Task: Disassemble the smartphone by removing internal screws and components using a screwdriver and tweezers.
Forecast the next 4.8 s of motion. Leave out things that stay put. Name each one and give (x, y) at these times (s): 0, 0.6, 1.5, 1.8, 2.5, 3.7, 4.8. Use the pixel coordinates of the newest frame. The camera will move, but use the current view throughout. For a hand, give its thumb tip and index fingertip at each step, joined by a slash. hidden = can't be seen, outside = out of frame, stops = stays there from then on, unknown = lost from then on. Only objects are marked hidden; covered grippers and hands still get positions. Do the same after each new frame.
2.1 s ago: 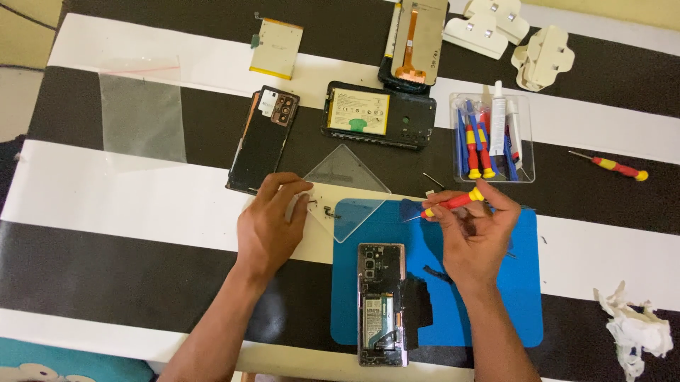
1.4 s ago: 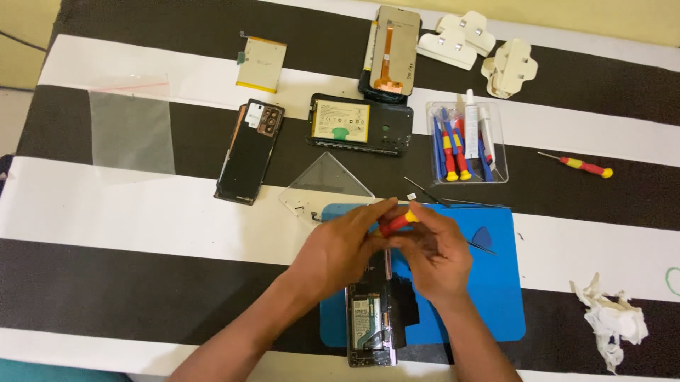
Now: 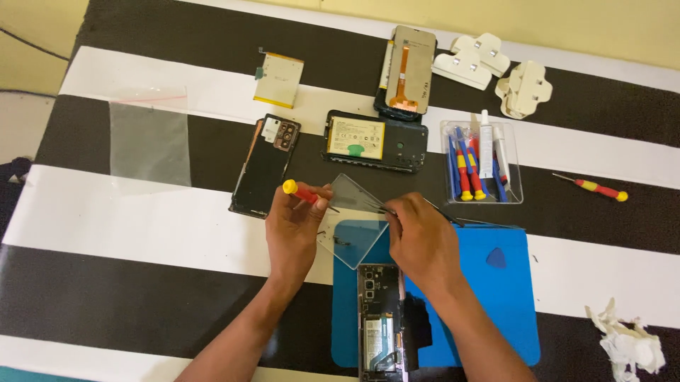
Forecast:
red and yellow screwdriver: (307, 196) (289, 187) (294, 187) (294, 187) (320, 261) (331, 280) (339, 284)
thin metal tweezers: (387, 211) (356, 229) hidden hidden (398, 272) stops
left hand: (326, 201)/(315, 181) (309, 191)/(296, 174) (315, 192)/(305, 188) (316, 190)/(306, 188) (340, 264)/(332, 257) (352, 277)/(343, 272) (356, 279)/(347, 275)
right hand: (392, 213)/(388, 209) (358, 232)/(354, 230) (349, 242)/(349, 237) (353, 243)/(354, 237) (404, 272)/(396, 272) stops

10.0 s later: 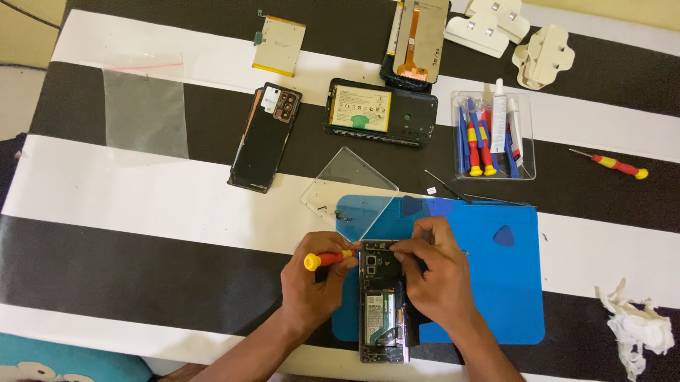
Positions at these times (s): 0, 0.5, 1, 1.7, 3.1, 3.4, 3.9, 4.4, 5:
thin metal tweezers: (394, 249) (394, 249) (395, 249) (394, 248) (430, 272) (431, 271) (430, 269) (427, 268) (408, 264)
right hand: (400, 249)/(395, 249) (400, 250)/(395, 250) (401, 250)/(396, 248) (400, 249)/(394, 246) (435, 278)/(431, 269) (437, 280)/(434, 267) (435, 278)/(432, 266) (430, 281)/(433, 267) (409, 270)/(407, 263)

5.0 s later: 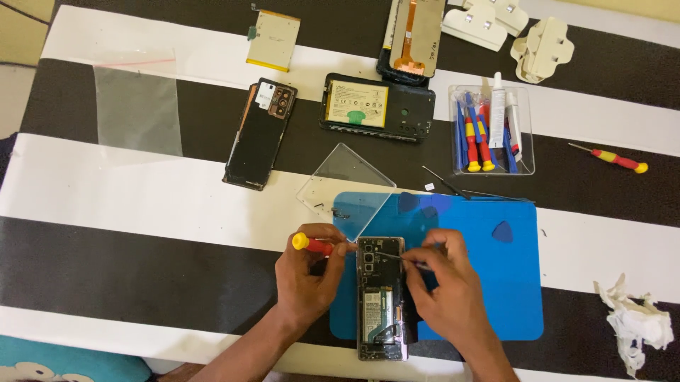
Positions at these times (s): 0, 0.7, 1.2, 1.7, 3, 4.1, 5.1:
red and yellow screwdriver: (318, 246) (317, 244) (318, 244) (318, 244) (352, 262) (366, 265) (362, 261)
thin metal tweezers: (407, 260) (396, 252) (396, 255) (397, 257) (417, 279) (418, 278) (415, 271)
left hand: (344, 246)/(336, 235) (341, 244)/(334, 235) (342, 243)/(335, 234) (342, 244)/(335, 233) (374, 266)/(369, 248) (383, 274)/(375, 251) (382, 267)/(375, 247)
right hand: (408, 266)/(406, 259) (394, 257)/(391, 252) (394, 261)/(391, 256) (394, 262)/(391, 256) (423, 285)/(418, 280) (424, 285)/(421, 277) (419, 281)/(421, 270)

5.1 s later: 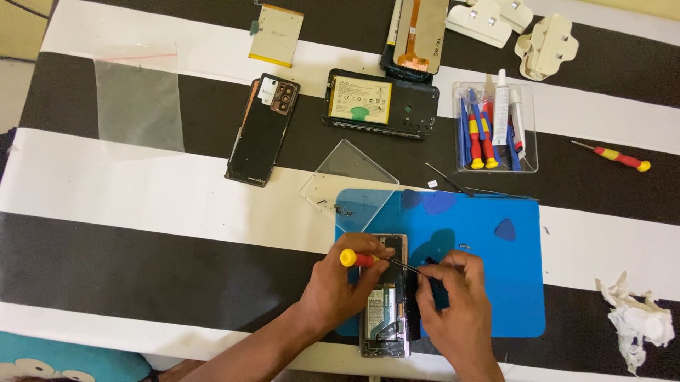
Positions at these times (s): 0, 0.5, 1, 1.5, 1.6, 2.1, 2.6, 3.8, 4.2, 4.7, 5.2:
thin metal tweezers: (416, 271) (416, 272) (416, 272) (415, 272) (415, 272) (416, 274) (415, 281) (407, 288) (404, 286) (417, 280) (416, 280)
left hand: (383, 266)/(376, 246) (385, 266)/(376, 245) (383, 268)/(376, 246) (383, 265)/(375, 245) (383, 265)/(377, 246) (387, 271)/(379, 248) (374, 268)/(373, 258) (368, 260)/(377, 247) (368, 261)/(377, 248) (385, 270)/(392, 262) (389, 267)/(393, 270)
right hand: (421, 280)/(422, 269) (421, 281)/(422, 269) (418, 282)/(420, 269) (420, 283)/(420, 269) (419, 282)/(420, 268) (417, 283)/(420, 268) (420, 286)/(416, 278) (414, 299)/(416, 285) (409, 299)/(414, 287) (423, 292)/(428, 280) (422, 291)/(428, 278)

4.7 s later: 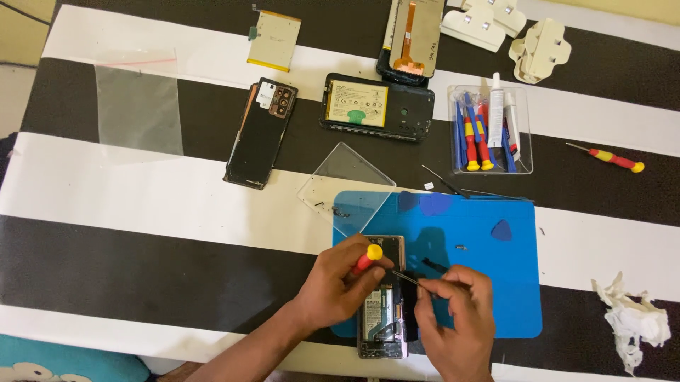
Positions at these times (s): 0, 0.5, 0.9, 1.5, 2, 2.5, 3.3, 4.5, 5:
red and yellow screwdriver: (364, 262) (367, 256) (369, 256) (369, 256) (365, 250) (327, 220) (365, 260) (369, 264) (333, 234)
thin metal tweezers: (414, 281) (413, 281) (412, 281) (411, 281) (410, 278) (399, 255) (414, 286) (409, 286) (407, 270)
left hand: (382, 271)/(389, 263) (386, 268)/(390, 271) (387, 267)/(385, 273) (384, 267)/(386, 274) (374, 261)/(384, 269) (339, 233)/(352, 227) (381, 281)/(385, 287) (383, 275)/(384, 280) (336, 244)/(361, 246)
right hand: (420, 292)/(425, 281) (419, 292)/(425, 279) (416, 293)/(424, 279) (416, 293)/(421, 278) (415, 290)/(422, 275) (407, 265)/(408, 251) (417, 297)/(425, 286) (415, 295)/(421, 281) (413, 280)/(417, 266)

